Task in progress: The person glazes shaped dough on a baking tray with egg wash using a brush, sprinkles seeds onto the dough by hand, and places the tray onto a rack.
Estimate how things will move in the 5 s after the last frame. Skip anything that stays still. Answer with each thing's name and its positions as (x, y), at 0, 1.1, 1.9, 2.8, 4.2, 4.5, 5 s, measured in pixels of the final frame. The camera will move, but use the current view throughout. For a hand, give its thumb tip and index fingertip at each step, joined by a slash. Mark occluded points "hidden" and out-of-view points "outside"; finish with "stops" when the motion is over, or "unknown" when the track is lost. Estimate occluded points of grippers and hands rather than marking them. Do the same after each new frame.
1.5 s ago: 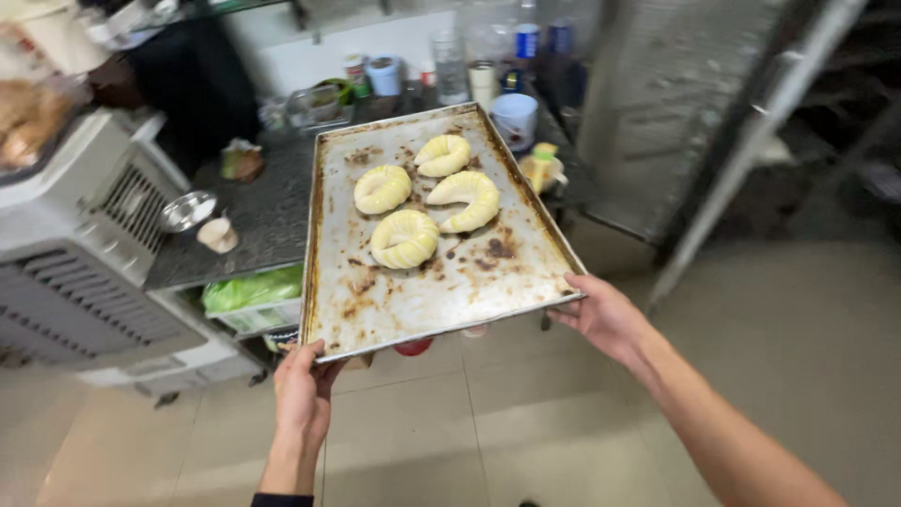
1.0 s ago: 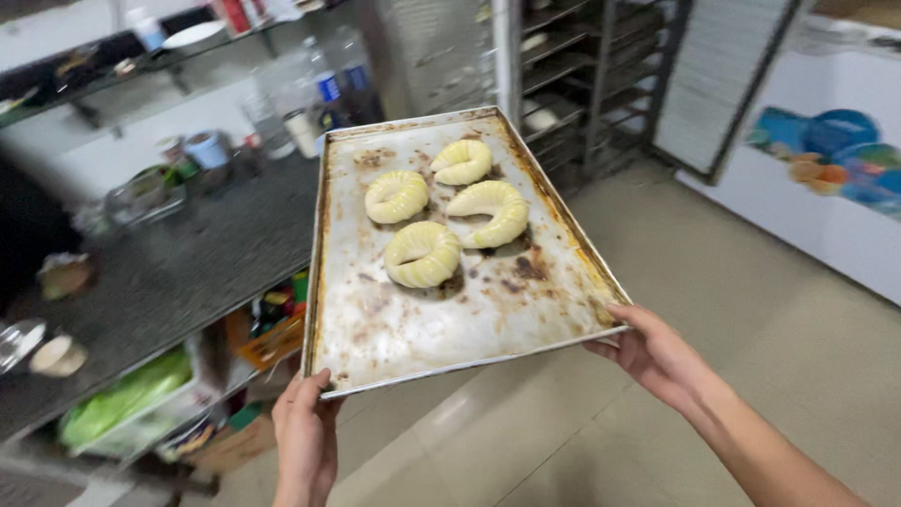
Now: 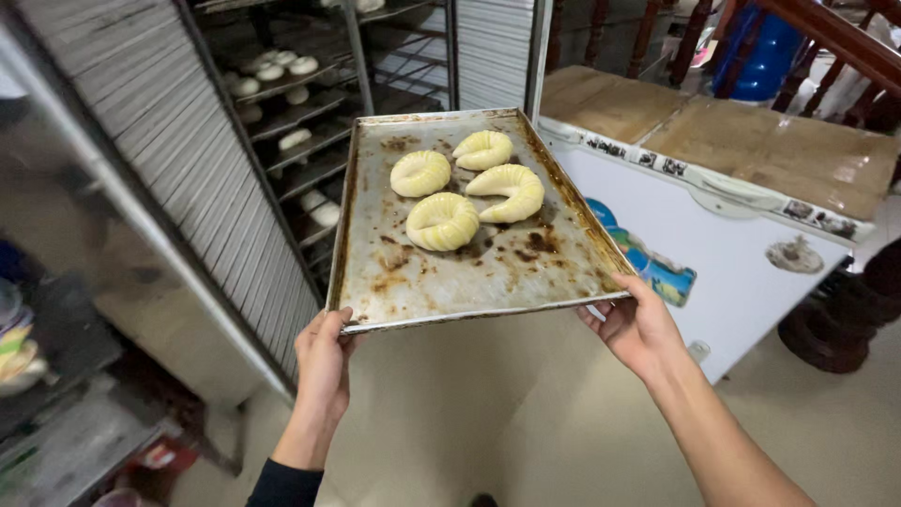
baking tray with ridged crescent dough: (462, 211) (429, 52) (407, 37) (397, 52) (393, 35) stops
left hand: (343, 314)/(359, 308) (379, 107)/(383, 108) (378, 80)/(380, 83) (359, 72)/(361, 85) outside outside outside
right hand: (615, 275)/(605, 264) (509, 83)/(503, 85) (463, 41)/(455, 47) (432, 39)/(426, 50) outside outside outside

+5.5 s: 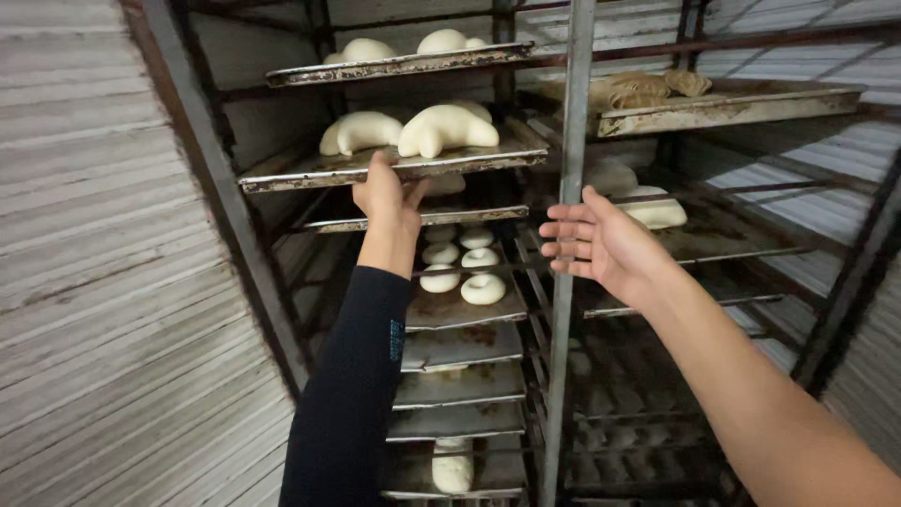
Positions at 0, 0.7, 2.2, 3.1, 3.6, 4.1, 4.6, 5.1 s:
baking tray with crab-shaped dough: (401, 152) (405, 489) hidden outside outside outside outside outside
left hand: (384, 152)/(386, 152) (315, 418)/(334, 397) unknown
right hand: (590, 187)/(553, 214) (810, 393)/(690, 399) outside outside outside outside (16, 457)/(27, 470) (5, 444)/(47, 430)

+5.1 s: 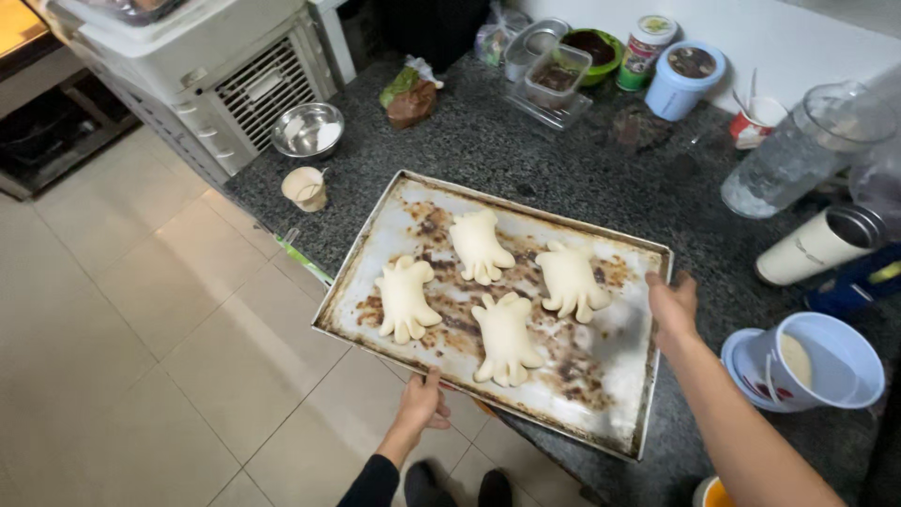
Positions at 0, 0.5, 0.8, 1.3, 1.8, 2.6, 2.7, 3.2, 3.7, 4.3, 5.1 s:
baking tray with crab-shaped dough: (500, 303) (500, 277) stops
small razor blade: hidden (318, 239) (308, 260) (329, 250) (414, 246) (411, 241) (400, 239) (287, 221) (396, 251) hidden hidden
left hand: (435, 366)/(437, 382) (310, 298)/(317, 302) (303, 275)/(305, 277) (324, 263)/(329, 262) (406, 254)/(407, 258) (403, 254)/(403, 260) (384, 247)/(386, 249) (280, 234)/(284, 241) (396, 268)/(391, 270) (435, 286)/(429, 285) (438, 312)/(434, 310)
right hand: (650, 276)/(677, 274) (514, 206)/(507, 207) (446, 218)/(441, 221) (420, 226)/(417, 232) (431, 251)/(433, 253) (427, 249)/(434, 252) (423, 245)/(428, 247) (348, 231)/(357, 223) (471, 219)/(474, 221) (504, 250)/(505, 253) (509, 254)/(507, 258)

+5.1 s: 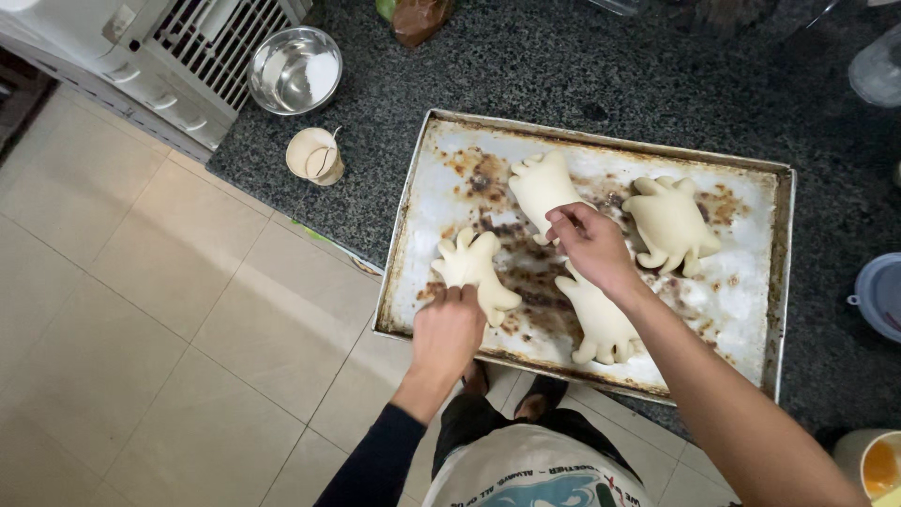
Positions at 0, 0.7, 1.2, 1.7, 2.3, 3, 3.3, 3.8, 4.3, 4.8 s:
small razor blade: hidden (484, 225) hidden hidden (529, 241) hidden hidden hidden hidden hidden
left hand: (473, 304)/(468, 301) (475, 237)/(465, 243) (502, 217)/(493, 219) (510, 250)/(503, 252) (531, 267)/(516, 264) (566, 210)/(559, 209) (560, 248)/(552, 249) (559, 283)/(552, 279) (521, 296)/(512, 300) (520, 291)/(513, 290)
right hand: (555, 218)/(549, 219) (607, 210)/(598, 211) (628, 220)/(617, 221) (631, 214)/(621, 216) (641, 216)/(631, 217) (654, 234)/(642, 237) (654, 230)/(642, 233) (648, 236)/(636, 238) (616, 238)/(607, 238) (608, 244)/(598, 245)

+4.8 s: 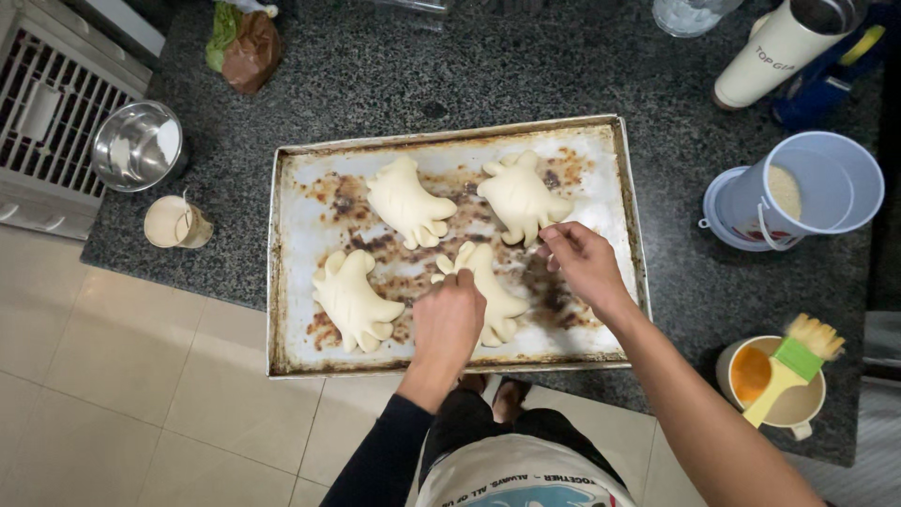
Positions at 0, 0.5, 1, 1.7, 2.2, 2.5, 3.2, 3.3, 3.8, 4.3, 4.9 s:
small razor blade: hidden hidden hidden (282, 271) (284, 270) (264, 330) stops
cream cup of egg wash: (771, 383) (771, 383) (771, 383) (771, 383) (771, 383) (771, 383) (771, 383) (771, 383) (816, 373) (870, 358) (869, 336)
yellow and green pastry brush: (790, 370) (790, 370) (790, 370) (790, 370) (790, 370) (790, 370) (790, 370) (790, 370) (841, 357) (865, 305) (802, 277)
left hand: (471, 290)/(464, 290) (486, 316)/(477, 313) (432, 318)/(424, 321) (291, 282)/(294, 277) (282, 278)/(288, 278) (324, 263)/(336, 278) (654, 341)/(687, 331) (670, 340)/(698, 336) (728, 326)/(768, 307) (747, 280)/(732, 269) (694, 252)/(681, 244)
right hand: (548, 234)/(540, 236) (540, 234)/(532, 236) (518, 231)/(511, 235) (480, 232)/(476, 231) (487, 234)/(482, 231) (525, 233)/(517, 230) (731, 321)/(737, 319) (712, 338)/(726, 326) (713, 357)/(690, 358) (702, 312)/(687, 334) (688, 294)/(675, 315)

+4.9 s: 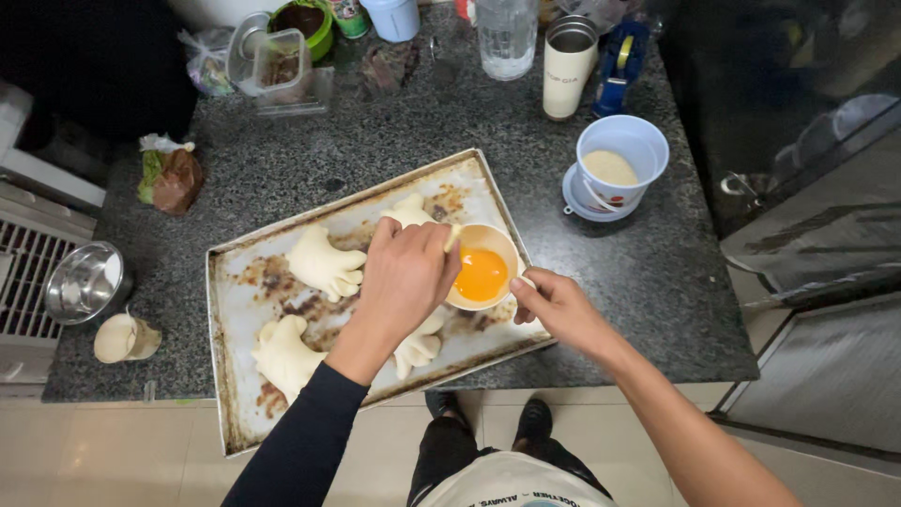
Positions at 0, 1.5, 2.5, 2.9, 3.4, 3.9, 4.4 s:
cream cup of egg wash: (477, 268) (348, 148) (363, 161) (377, 171) (420, 181) (419, 181) (422, 188)
yellow and green pastry brush: (452, 239) (316, 163) (400, 288) (391, 284) (365, 263) (362, 223) (383, 253)
left hand: (458, 246)/(445, 243) (358, 175)/(355, 185) (414, 312)/(423, 291) (405, 292)/(409, 280) (385, 277)/(388, 259) (376, 257)/(383, 243) (386, 269)/(398, 260)
right hand: (514, 285)/(519, 307) (530, 247)/(521, 271) (529, 244)/(524, 272) (526, 246)/(521, 272) (529, 256)/(522, 281) (520, 261)/(513, 286) (519, 264)/(513, 289)

